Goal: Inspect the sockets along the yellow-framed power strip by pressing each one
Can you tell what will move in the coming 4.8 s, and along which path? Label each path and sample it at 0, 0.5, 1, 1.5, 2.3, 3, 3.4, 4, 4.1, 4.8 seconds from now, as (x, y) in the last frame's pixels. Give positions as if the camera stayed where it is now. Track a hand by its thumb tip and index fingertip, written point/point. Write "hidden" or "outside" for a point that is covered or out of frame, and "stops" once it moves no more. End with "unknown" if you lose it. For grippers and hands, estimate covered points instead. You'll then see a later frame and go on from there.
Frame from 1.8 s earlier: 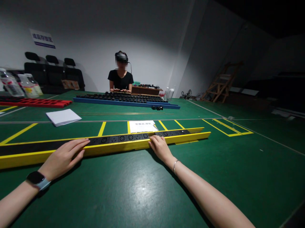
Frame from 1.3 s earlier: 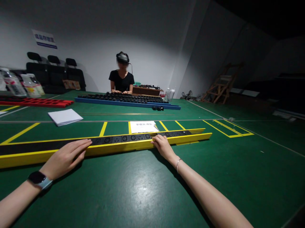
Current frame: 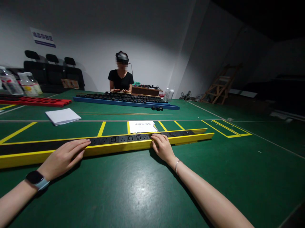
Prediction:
right hand: (154, 143)/(150, 138) (152, 145)/(148, 140) (153, 143)/(150, 139) (151, 144)/(147, 137) (150, 146)/(144, 138) (149, 145)/(144, 138) (151, 144)/(147, 138) (148, 148)/(142, 140) stops

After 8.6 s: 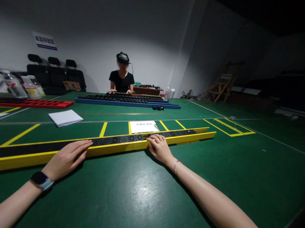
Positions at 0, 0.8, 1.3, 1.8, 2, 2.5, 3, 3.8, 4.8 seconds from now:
yellow-framed power strip: (124, 144) (124, 144) (131, 144) (134, 143) stops
right hand: (150, 145)/(146, 140) (139, 145)/(144, 144) (155, 142)/(160, 143) (158, 147)/(157, 136) (157, 147)/(154, 137) (158, 147)/(154, 137) (160, 146)/(156, 136) (162, 145)/(159, 136) (157, 146)/(152, 138)

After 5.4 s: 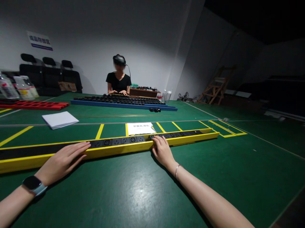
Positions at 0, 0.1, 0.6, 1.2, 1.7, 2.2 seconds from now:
right hand: (155, 147)/(152, 139) (155, 147)/(153, 139) (156, 146)/(153, 139) (145, 149)/(140, 140) (144, 149)/(138, 141) (147, 147)/(142, 140)

